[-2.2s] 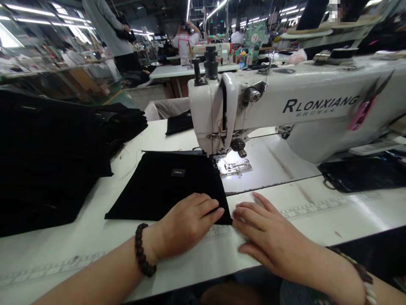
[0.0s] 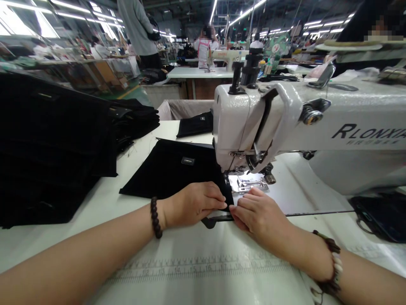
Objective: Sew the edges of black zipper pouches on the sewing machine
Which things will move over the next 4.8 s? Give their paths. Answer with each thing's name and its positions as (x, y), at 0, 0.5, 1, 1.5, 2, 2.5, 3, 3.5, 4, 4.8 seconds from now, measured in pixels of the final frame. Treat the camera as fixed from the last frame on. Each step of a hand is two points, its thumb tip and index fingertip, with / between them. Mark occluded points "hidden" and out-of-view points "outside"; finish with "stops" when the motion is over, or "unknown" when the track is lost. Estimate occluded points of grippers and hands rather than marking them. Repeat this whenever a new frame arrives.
black zipper pouch: (181, 171) (181, 159) (178, 156) (167, 169) (184, 258) (195, 282) (197, 302) outside outside outside
left hand: (220, 207)/(229, 210) (217, 188)/(226, 191) (218, 179)/(224, 182) (205, 184)/(215, 181) (227, 229)/(229, 200) (237, 246)/(233, 209) outside outside outside unknown
right hand: (232, 206)/(239, 220) (232, 201)/(234, 208) (233, 200)/(234, 209) (235, 202)/(236, 209) (242, 210)/(232, 208) (263, 261)/(259, 264) outside outside outside outside

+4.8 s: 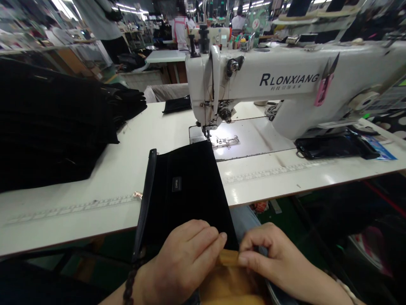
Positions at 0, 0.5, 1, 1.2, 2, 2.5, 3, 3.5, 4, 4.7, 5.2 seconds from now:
black zipper pouch: (187, 195) (184, 194) (184, 178) (183, 168) (180, 139) (178, 127) (178, 124) (177, 123) (179, 121) (168, 176) (170, 173)
left hand: (217, 248)/(227, 238) (218, 246)/(225, 245) (219, 216)/(220, 220) (214, 201)/(218, 205) (205, 160)/(206, 166) (201, 147)/(204, 150) (200, 144)/(202, 145) (200, 144)/(203, 143) (183, 135)/(177, 136) (210, 192)/(214, 183) (204, 185)/(211, 174)
right hand: (234, 253)/(247, 264) (245, 241)/(230, 245) unknown

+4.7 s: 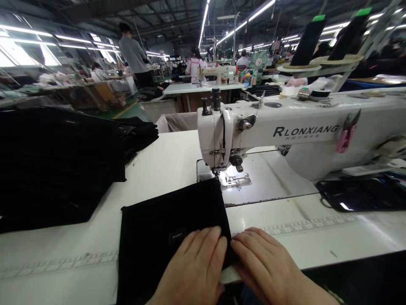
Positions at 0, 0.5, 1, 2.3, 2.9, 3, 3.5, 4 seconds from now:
black zipper pouch: (173, 237) (175, 237) (178, 230) (177, 175) (177, 183) (177, 181) (177, 176) (177, 176)
left hand: (221, 267)/(226, 247) (215, 257)/(223, 233) (222, 253)/(229, 240) (206, 183)/(213, 186) (209, 203)/(216, 191) (209, 200)/(215, 189) (205, 191)/(216, 181) (205, 189)/(214, 181)
right hand: (244, 258)/(231, 248) (250, 252)/(228, 239) (251, 247)/(236, 252) (226, 189)/(230, 191) (220, 197)/(221, 188) (219, 194)/(221, 186) (224, 191)/(219, 179) (222, 191)/(220, 179)

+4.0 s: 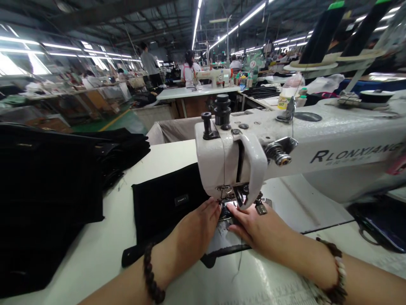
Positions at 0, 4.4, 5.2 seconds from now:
black zipper pouch: (173, 206) (161, 158) (161, 158)
black zipper pouch: (41, 203) hidden outside

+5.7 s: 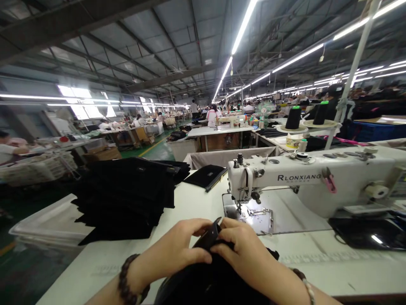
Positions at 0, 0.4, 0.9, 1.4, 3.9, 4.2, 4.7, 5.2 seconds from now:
black zipper pouch: (213, 278) (214, 275) (210, 272) (204, 271) (221, 239) (221, 239) (221, 237) (220, 229)
left hand: (207, 255)/(212, 233) (213, 231)/(212, 234) (217, 222)/(211, 233) (224, 220)/(214, 227) (235, 203)/(238, 205) (236, 204)/(238, 204) (234, 203)/(238, 205) (231, 201)/(234, 201)
right hand: (218, 247)/(216, 253) (230, 244)/(245, 266) (230, 248)/(250, 264) (232, 250)/(236, 244) (246, 231)/(242, 233) (246, 232)/(242, 233) (246, 230)/(240, 229) (248, 224)/(241, 220)

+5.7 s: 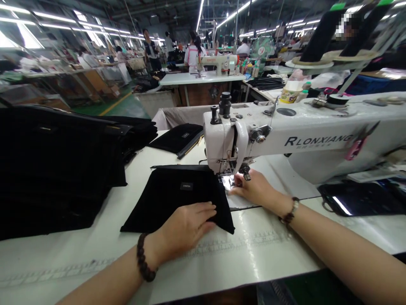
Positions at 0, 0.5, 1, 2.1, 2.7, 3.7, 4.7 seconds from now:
left hand: (213, 221)/(218, 211) (216, 232)/(221, 220) (201, 194)/(206, 194) (227, 229)/(235, 222) (223, 230)/(232, 225) (224, 236)/(231, 231) (222, 240)/(230, 237)
right hand: (232, 192)/(239, 185) (238, 234)/(235, 234) (238, 239)/(233, 226) (241, 246)/(230, 239) (243, 245)/(235, 241) (245, 243)/(233, 235) (249, 257)/(233, 240)

